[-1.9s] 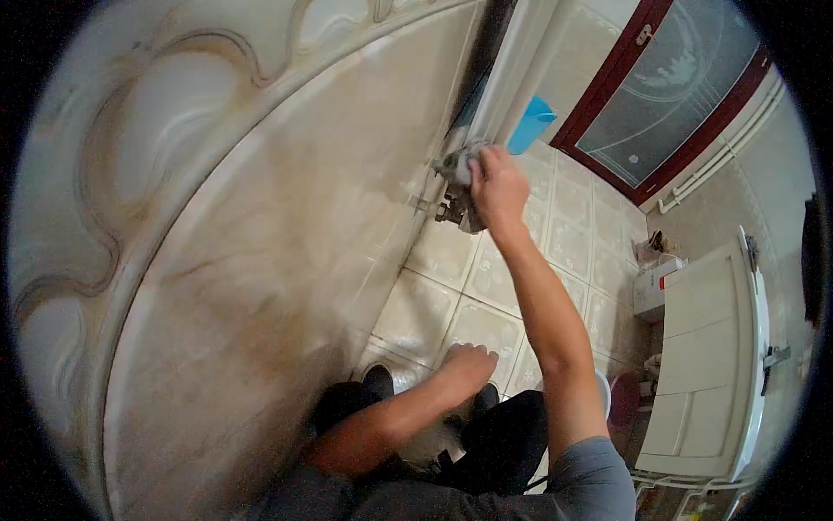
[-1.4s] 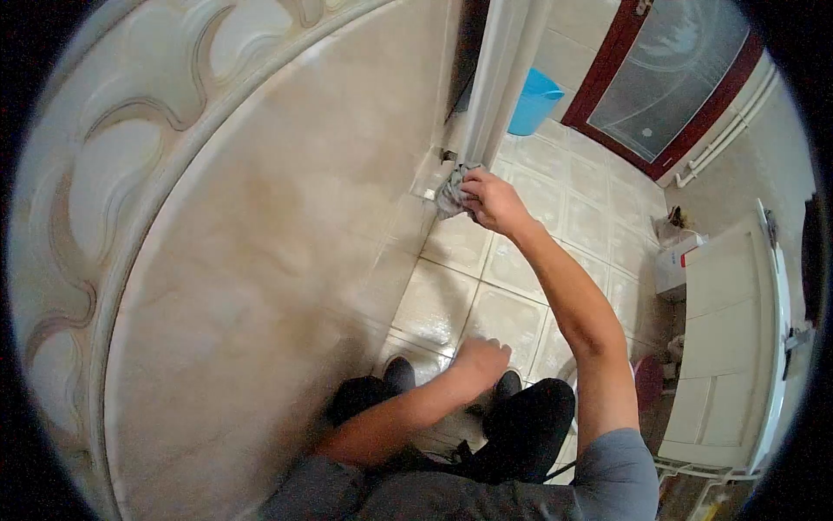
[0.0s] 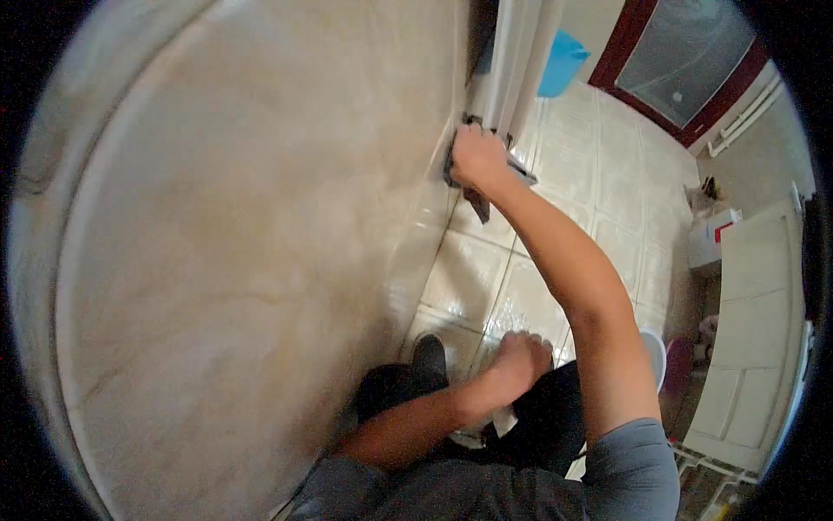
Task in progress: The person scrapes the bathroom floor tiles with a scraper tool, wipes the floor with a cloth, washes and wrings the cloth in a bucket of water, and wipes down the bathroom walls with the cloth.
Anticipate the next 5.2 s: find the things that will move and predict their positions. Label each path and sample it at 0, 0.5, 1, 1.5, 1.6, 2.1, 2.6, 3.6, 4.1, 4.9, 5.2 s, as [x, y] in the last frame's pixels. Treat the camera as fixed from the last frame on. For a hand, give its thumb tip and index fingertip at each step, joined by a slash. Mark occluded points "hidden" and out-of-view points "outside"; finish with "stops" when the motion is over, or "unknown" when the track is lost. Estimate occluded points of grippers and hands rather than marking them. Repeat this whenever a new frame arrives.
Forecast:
grey cloth: [476, 189] [483, 236] [470, 173] [510, 140] [466, 167] [558, 155] [482, 166] [485, 197] [491, 187] [561, 216] outside
right hand: [458, 165]/[465, 140] [483, 238]/[473, 220] [470, 175]/[470, 151] [518, 162]/[521, 137] [494, 162]/[495, 142] [553, 156]/[568, 145] [502, 179]/[498, 149] [511, 196]/[513, 178] [496, 171]/[499, 153] [565, 201]/[566, 176] unknown

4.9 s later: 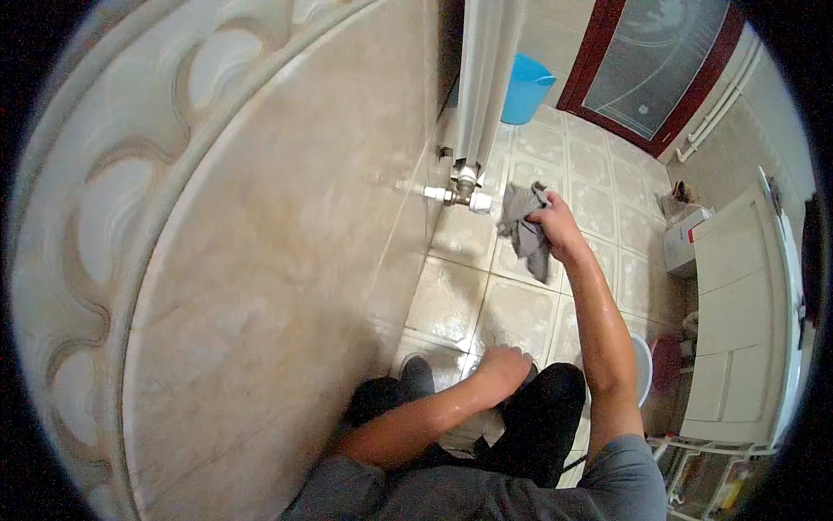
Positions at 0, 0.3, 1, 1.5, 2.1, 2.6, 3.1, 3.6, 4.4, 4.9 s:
grey cloth: [525, 228] outside outside outside [438, 143] [409, 146] [410, 97] [418, 140] [441, 141] [417, 213]
left hand: [518, 371]/[518, 367] [513, 367]/[515, 360] [517, 369]/[517, 361] [513, 374]/[513, 368] [511, 425]/[510, 413] [526, 417]/[532, 401] [522, 422]/[530, 406] [507, 434]/[510, 425] [524, 425]/[524, 415] [525, 424]/[523, 414]
right hand: [527, 214]/[526, 192] outside outside outside [413, 152]/[446, 135] [383, 174]/[397, 137] [368, 155]/[402, 95] [418, 153]/[436, 124] [423, 161]/[437, 149] [408, 221]/[431, 192]

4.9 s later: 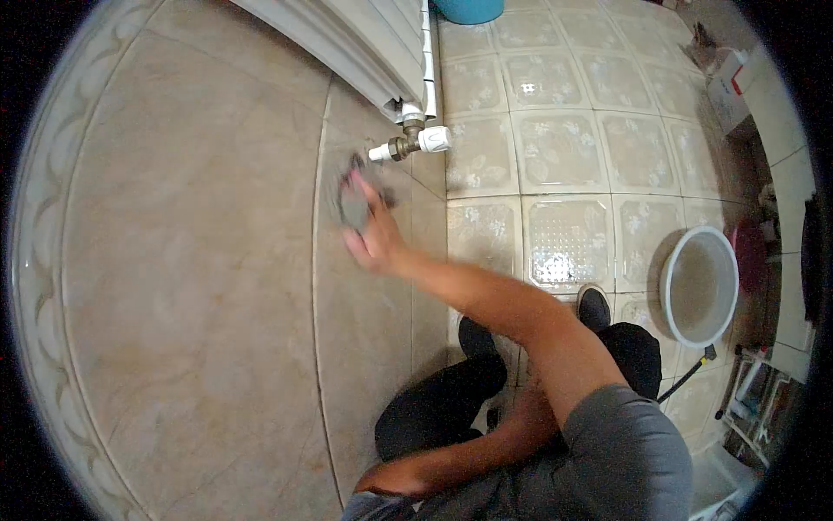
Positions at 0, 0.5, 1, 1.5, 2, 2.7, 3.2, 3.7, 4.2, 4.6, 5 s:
grey cloth: [357, 198] [410, 173] [424, 161] [404, 184] [446, 217] [412, 204] [390, 213] [432, 301] [445, 284] [339, 215] [110, 277]
left hand: [567, 403]/[568, 387] [498, 386]/[497, 363] [483, 368]/[487, 317] [486, 369]/[493, 319] [489, 359]/[500, 321] [483, 378]/[493, 341] [493, 409]/[501, 374] [500, 391]/[509, 360] [488, 394]/[491, 363] [492, 434]/[492, 409] outside
right hand: [351, 211]/[360, 168] [398, 172]/[398, 155] [417, 158]/[424, 142] [399, 199]/[402, 175] [440, 211]/[442, 206] [404, 228]/[402, 208] [385, 243]/[383, 218] [427, 286]/[441, 274] [440, 286]/[451, 272] [333, 244]/[339, 203] [147, 323]/[111, 314]

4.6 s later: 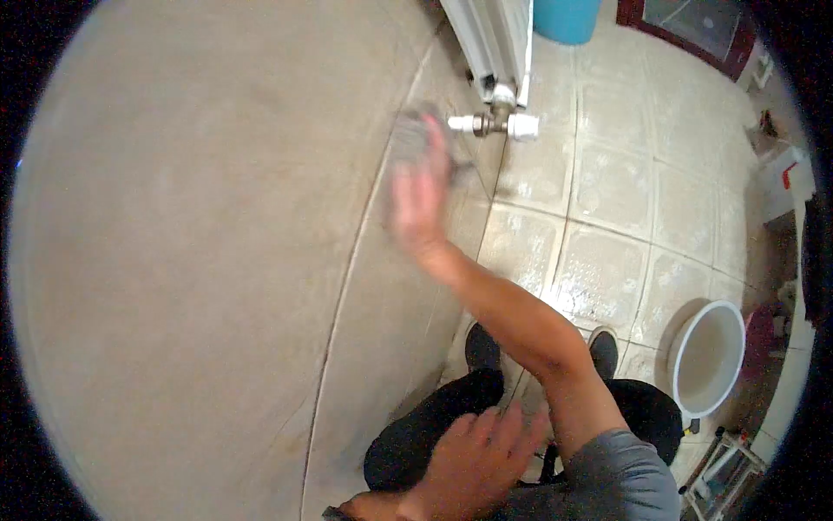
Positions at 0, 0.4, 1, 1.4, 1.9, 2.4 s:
grey cloth: [416, 154] [126, 59] [375, 498] outside [47, 243] hidden
left hand: [528, 449]/[541, 419] outside outside/[330, 498] outside outside outside
right hand: [398, 184]/[420, 141] [136, 159]/[94, 119] [367, 458]/[339, 413] outside unknown

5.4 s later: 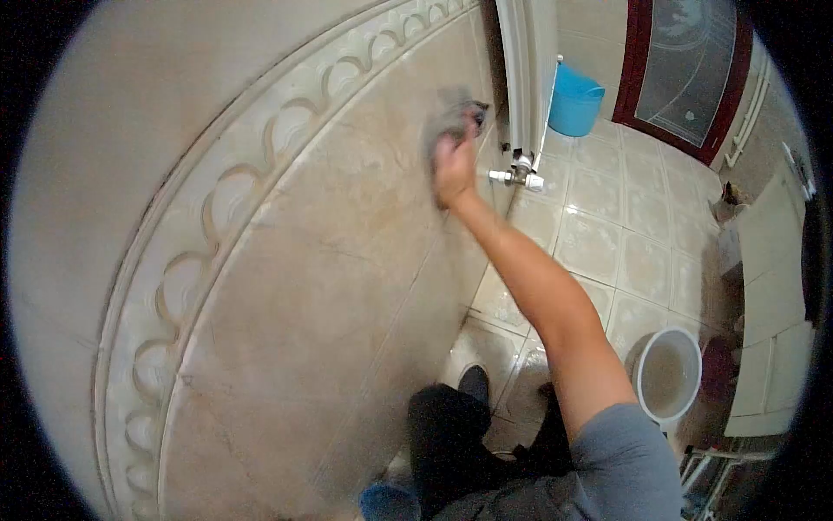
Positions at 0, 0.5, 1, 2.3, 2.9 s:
grey cloth: hidden hidden [467, 270] [365, 384] [423, 380]

